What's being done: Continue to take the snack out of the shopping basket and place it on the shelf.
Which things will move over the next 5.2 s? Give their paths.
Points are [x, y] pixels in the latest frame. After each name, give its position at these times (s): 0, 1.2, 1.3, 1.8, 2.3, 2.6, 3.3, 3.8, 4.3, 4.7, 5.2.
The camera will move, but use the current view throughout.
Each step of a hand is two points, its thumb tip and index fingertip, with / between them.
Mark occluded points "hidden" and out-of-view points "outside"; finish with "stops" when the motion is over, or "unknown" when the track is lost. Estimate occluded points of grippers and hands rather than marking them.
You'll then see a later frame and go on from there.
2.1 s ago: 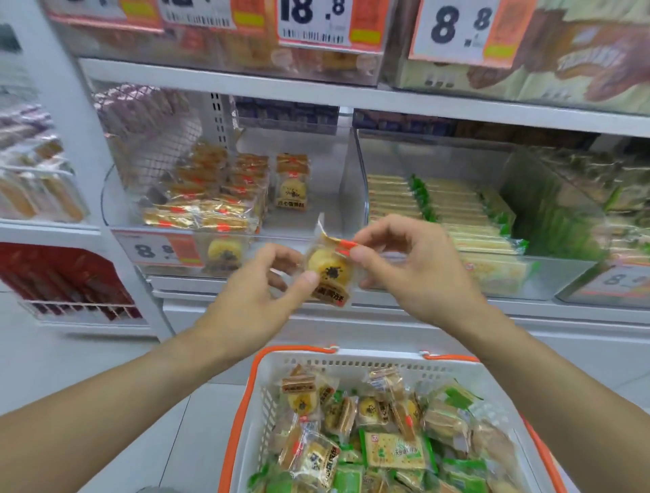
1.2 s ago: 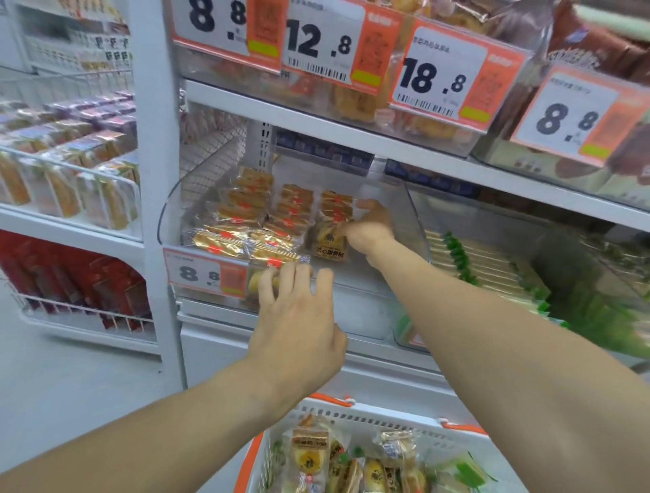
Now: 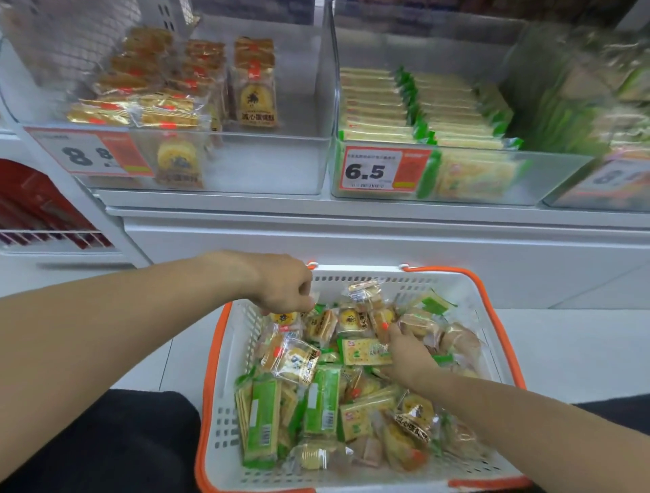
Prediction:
green-edged soda cracker packet: hidden [401, 250] [410, 249] [451, 210] [566, 108] [540, 122] [505, 97] [500, 101] stops
left hand: [316, 300]/[302, 300] [375, 251]/[382, 239] [385, 251]/[391, 237] [427, 196]/[426, 202] [415, 203]/[426, 150] [404, 204]/[417, 160] [425, 210]/[439, 174] [426, 211]/[438, 179] [421, 222]/[428, 210] [381, 281]/[362, 275] [371, 283]/[349, 282]
right hand: [383, 372]/[388, 340] [428, 229]/[418, 189] [437, 239]/[419, 202] [497, 218]/[470, 180] [581, 100]/[589, 88] [558, 105]/[565, 104] [540, 89]/[531, 85] [543, 99]/[524, 91] [525, 97]/[522, 102] [397, 310]/[418, 315] [382, 332]/[394, 344]

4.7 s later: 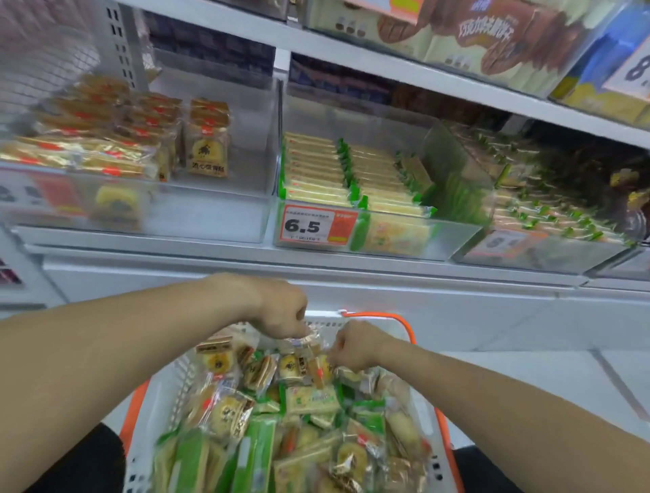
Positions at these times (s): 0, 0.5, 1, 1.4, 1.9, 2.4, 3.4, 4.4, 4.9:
egg yolk pastry in clear wrapper: [320, 369] [316, 366] [309, 359] [294, 346] [339, 324] [341, 312] [210, 162] stops
left hand: [313, 328]/[298, 321] [304, 330]/[285, 328] [301, 333]/[285, 329] [318, 331]/[300, 315] [321, 312]/[324, 293] [341, 275]/[334, 274] [153, 164]/[144, 153] [235, 231]/[242, 229] [263, 395]/[266, 392]
right hand: [332, 356]/[350, 361] [320, 378]/[330, 391] [313, 372]/[316, 377] [300, 316]/[302, 337] [358, 316]/[347, 292] [361, 311]/[346, 288] [225, 160]/[234, 158] [263, 267]/[259, 263] [314, 394]/[313, 401]

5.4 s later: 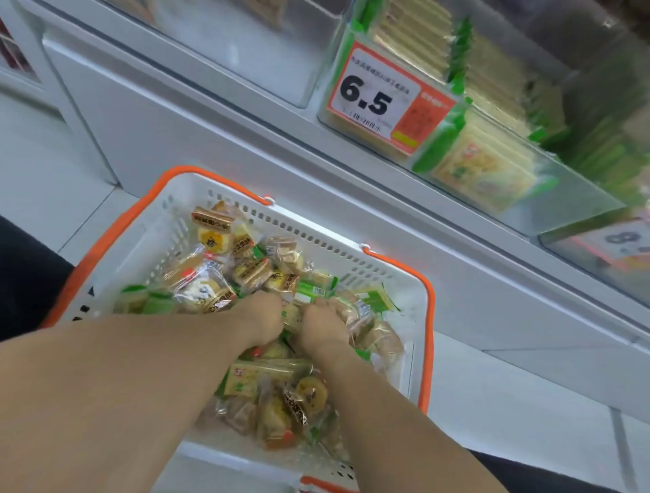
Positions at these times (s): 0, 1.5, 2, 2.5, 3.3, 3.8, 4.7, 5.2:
green-edged soda cracker packet: [291, 317] [420, 193] [633, 111] [604, 135] [586, 154] [573, 167] stops
green-edged soda cracker packet: hidden [322, 333] [322, 333] [322, 333] [322, 333] [298, 327] [308, 256] [394, 188]
left hand: [276, 312]/[274, 317] [386, 176]/[421, 141] [403, 111]/[440, 60] [384, 149]/[404, 117] [392, 201]/[386, 203] [301, 258]/[285, 238] [313, 218]/[263, 223] [348, 182]/[344, 168]
right hand: [302, 331]/[306, 314] [438, 232]/[440, 200] outside [609, 143]/[637, 146] [545, 126]/[549, 126] [313, 324]/[330, 328] [309, 267]/[325, 259] [457, 217]/[441, 184]

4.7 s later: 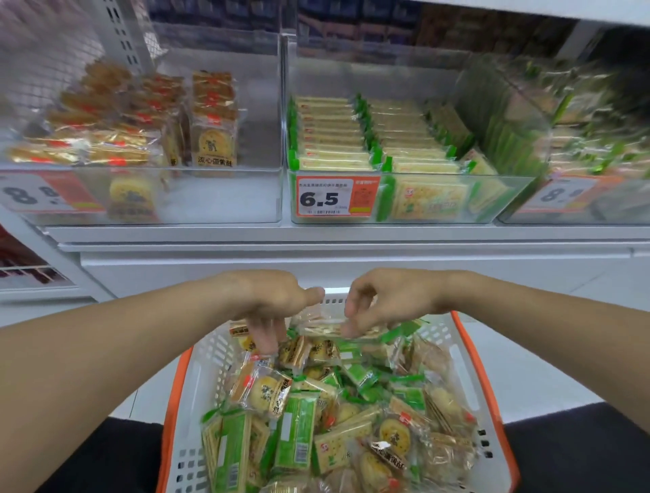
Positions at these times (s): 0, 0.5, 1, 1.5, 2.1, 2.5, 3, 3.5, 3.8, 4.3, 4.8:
green-edged soda cracker packet: [335, 329] [365, 267] [410, 216] [503, 136] [478, 159] [481, 166] [485, 173] stops
egg yolk pastry in clear wrapper: [450, 409] [450, 409] [450, 409] [450, 409] [450, 409] [450, 409] [455, 413] [378, 325] [359, 274] [378, 235] [371, 239]
left hand: [324, 292]/[288, 312] [336, 265]/[329, 253] [365, 219]/[364, 169] [368, 231]/[365, 145] [363, 240]/[363, 152] [367, 274]/[373, 261] [357, 348]/[349, 328] [367, 277]/[340, 267] [350, 224]/[352, 258] [363, 254]/[371, 237] [372, 237]/[357, 233]
right hand: [339, 333]/[347, 319] [420, 253]/[399, 230] [437, 241]/[422, 212] [504, 132]/[526, 118] [479, 152]/[514, 180] [446, 170]/[455, 178] [441, 415]/[439, 360] [378, 327]/[383, 303] [371, 295]/[377, 264] [409, 243]/[404, 240] [390, 215]/[382, 205]

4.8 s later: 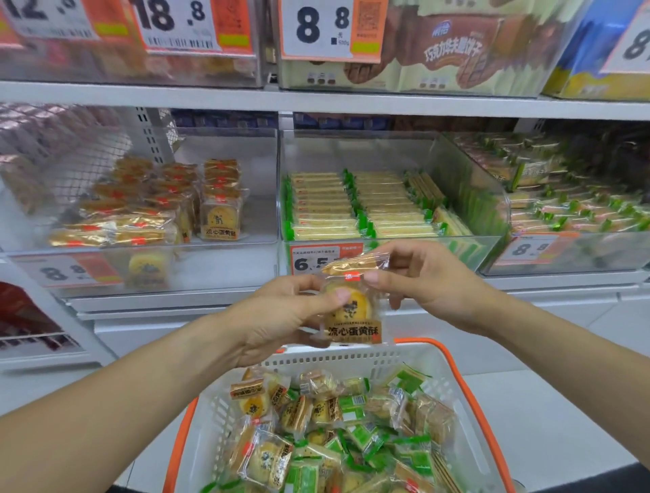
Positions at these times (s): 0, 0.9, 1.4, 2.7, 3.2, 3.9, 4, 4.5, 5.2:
egg yolk pastry in clear wrapper: [351, 301] [220, 224] hidden [210, 225] stops
green-edged soda cracker packet: [303, 478] [303, 478] [303, 478] [326, 412] [328, 317] [338, 289] [339, 288] [355, 300] [461, 195]
left hand: [352, 299]/[344, 293] [169, 230]/[146, 218] [197, 235]/[218, 237] [287, 334]/[279, 345] [296, 298]/[307, 316] [309, 330]/[312, 301] [314, 334]/[317, 311] [320, 313]/[322, 294] [333, 315]/[339, 317]
right hand: [368, 279]/[362, 269] [238, 222]/[242, 229] [223, 192]/[211, 185] [330, 414]/[330, 388] [370, 325]/[334, 298] [353, 283]/[355, 237] [344, 287]/[356, 246] [359, 312]/[345, 262] [462, 192]/[465, 179]

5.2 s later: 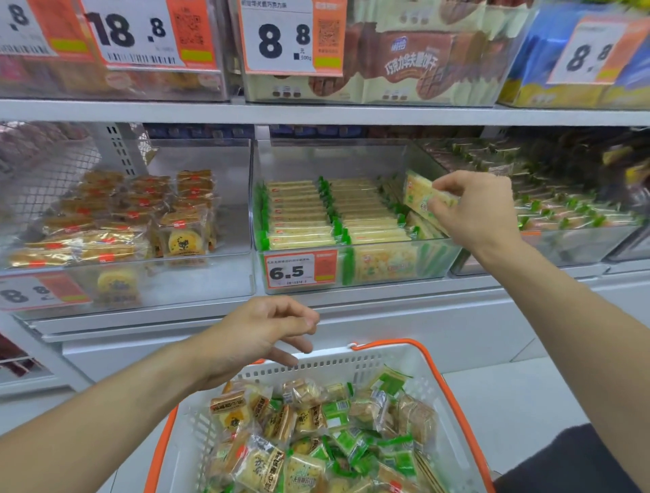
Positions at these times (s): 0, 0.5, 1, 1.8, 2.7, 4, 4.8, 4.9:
green-edged soda cracker packet: [429, 200] [419, 213] [420, 216] [415, 224] hidden [433, 228] stops
egg yolk pastry in clear wrapper: [302, 391] [302, 391] [302, 391] [302, 391] [302, 391] [336, 376] [354, 339] [344, 327]
left hand: [309, 323]/[315, 324] [317, 326]/[329, 330] [324, 333]/[333, 338] [375, 296]/[388, 302] [324, 373]/[316, 373] [312, 328]/[289, 352] [344, 352]/[344, 315] [333, 340]/[335, 304]
right hand: [430, 197]/[433, 185] [419, 212]/[419, 192] [424, 234]/[421, 202] [424, 231]/[417, 228] [397, 233]/[391, 239] [350, 392]/[360, 370] [378, 349]/[366, 319] [364, 333]/[358, 312]

